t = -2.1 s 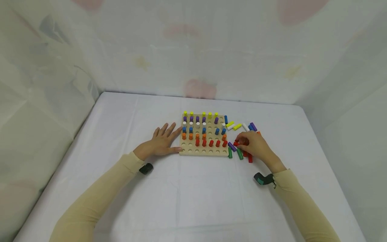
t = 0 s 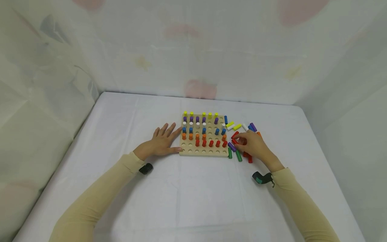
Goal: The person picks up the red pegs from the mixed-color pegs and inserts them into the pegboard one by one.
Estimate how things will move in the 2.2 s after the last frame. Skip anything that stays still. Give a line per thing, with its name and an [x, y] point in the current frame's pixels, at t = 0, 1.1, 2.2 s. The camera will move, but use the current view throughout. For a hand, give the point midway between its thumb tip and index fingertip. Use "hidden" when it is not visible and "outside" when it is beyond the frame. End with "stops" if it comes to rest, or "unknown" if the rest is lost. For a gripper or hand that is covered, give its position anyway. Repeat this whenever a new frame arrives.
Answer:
red wooden peg: [235, 141] [231, 137] [224, 135]
right hand: [231, 144] [227, 140] [219, 137]

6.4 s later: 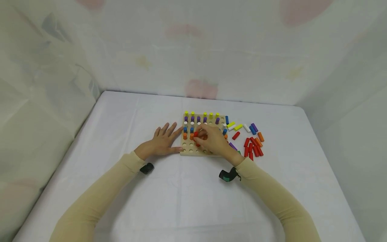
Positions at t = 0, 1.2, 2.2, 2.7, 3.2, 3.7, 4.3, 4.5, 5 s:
red wooden peg: [196, 134] [193, 138] [191, 141] stops
right hand: [190, 137] [187, 140] [186, 142] [186, 143] [187, 144] [189, 142] [193, 139] [195, 139] [202, 135]

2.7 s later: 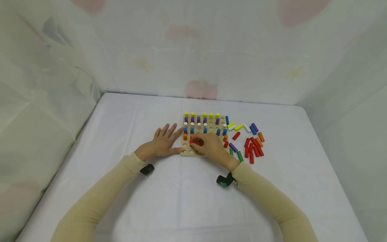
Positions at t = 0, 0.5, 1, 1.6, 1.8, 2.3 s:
right hand: [186, 144] [187, 144] [189, 142] [193, 140] [195, 140] [202, 136]

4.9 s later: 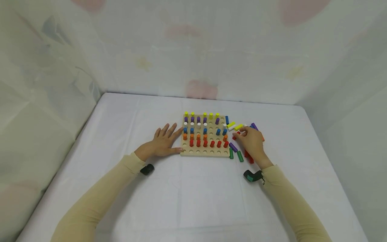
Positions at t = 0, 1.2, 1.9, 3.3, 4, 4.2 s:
red wooden peg: [235, 136] [234, 135] [234, 135] [233, 127] [225, 124] [223, 124]
right hand: [233, 133] [231, 135] [231, 136] [228, 128] [220, 125] [217, 125]

